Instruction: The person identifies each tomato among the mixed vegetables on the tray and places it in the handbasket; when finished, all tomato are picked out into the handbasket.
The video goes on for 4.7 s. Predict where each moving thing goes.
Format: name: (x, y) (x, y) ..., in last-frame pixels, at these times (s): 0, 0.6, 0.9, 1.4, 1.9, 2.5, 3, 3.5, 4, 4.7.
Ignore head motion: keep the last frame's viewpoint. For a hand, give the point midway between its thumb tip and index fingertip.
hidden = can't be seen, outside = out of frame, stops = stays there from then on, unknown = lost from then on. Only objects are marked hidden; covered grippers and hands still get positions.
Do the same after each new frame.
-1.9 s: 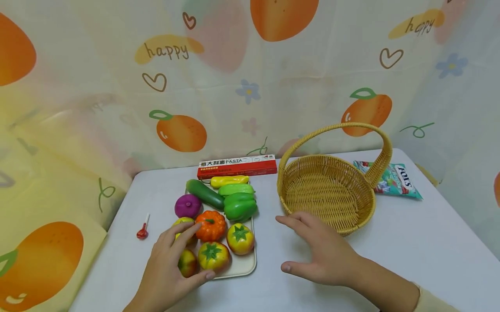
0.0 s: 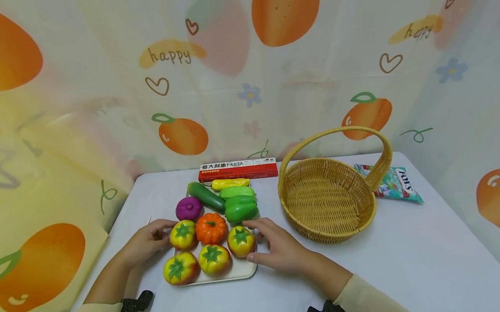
yellow-red toy tomato: (241, 242) (241, 242) (240, 243) (242, 242) (247, 240) (264, 235) (291, 222) (313, 201) (314, 190) (311, 180)
right hand: (240, 238) (235, 238) (234, 239) (234, 240) (240, 238) (257, 233) (285, 220) (307, 199) (308, 186) (304, 177)

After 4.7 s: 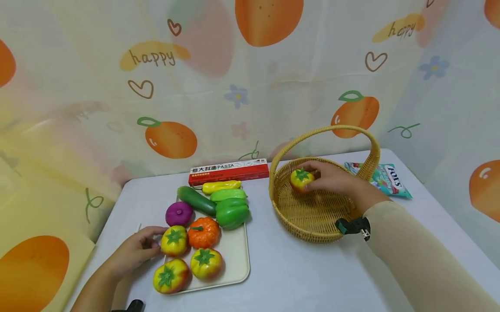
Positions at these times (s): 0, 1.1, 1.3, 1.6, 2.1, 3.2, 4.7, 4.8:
right hand: (295, 177) (289, 180) (289, 180) (289, 180) (289, 179) (297, 179) (259, 232) (255, 233)

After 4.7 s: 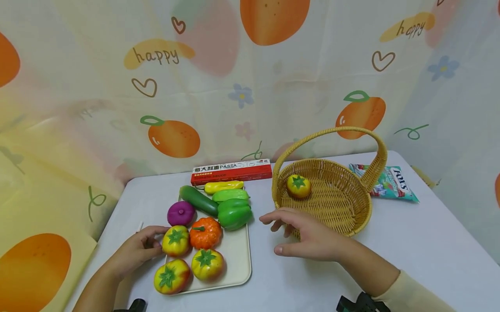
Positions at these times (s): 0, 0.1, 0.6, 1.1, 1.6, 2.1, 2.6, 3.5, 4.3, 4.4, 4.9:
yellow-red toy tomato: (208, 264) (208, 264) (208, 264) (208, 264) (208, 264) (208, 264) (208, 266) (208, 263) (220, 254) (223, 253) (242, 244)
right hand: (262, 234) (257, 235) (237, 246) (226, 252) (214, 256) (208, 259) (204, 262) (203, 260) (216, 251) (219, 249) (237, 241)

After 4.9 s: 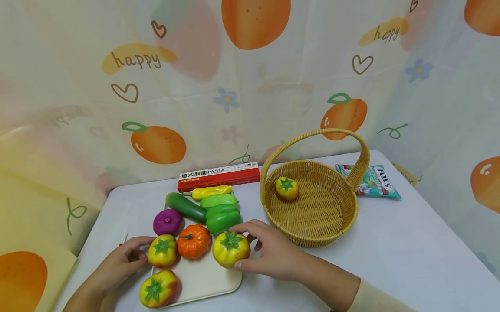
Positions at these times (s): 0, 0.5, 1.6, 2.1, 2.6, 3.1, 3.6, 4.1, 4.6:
yellow-red toy tomato: (231, 250) (253, 236) (295, 186) (301, 173) (305, 173) (307, 179) (307, 181) stops
right hand: (226, 247) (249, 233) (293, 183) (298, 170) (301, 169) (302, 176) (302, 178) (303, 176) (303, 173)

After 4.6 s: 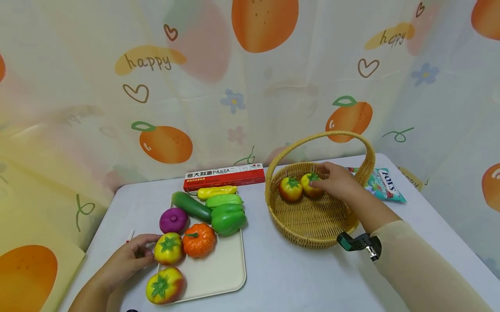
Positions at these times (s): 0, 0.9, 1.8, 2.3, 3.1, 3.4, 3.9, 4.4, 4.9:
right hand: (307, 174) (295, 199) (244, 236) (217, 260) (178, 274) (173, 277) (166, 281) (160, 280) (158, 283)

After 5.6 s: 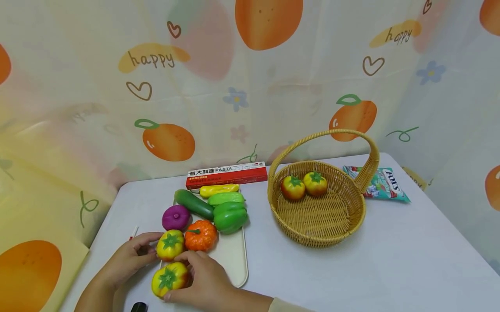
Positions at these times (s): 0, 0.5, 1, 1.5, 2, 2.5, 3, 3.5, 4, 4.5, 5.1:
yellow-red toy tomato: (170, 280) (182, 287) (210, 273) (254, 241) (289, 212) (302, 200) (300, 195) (293, 198) (290, 198) (288, 205) (288, 206)
right hand: (166, 276) (179, 281) (208, 268) (251, 236) (286, 209) (300, 195) (297, 191) (289, 192) (286, 195) (282, 202) (283, 203)

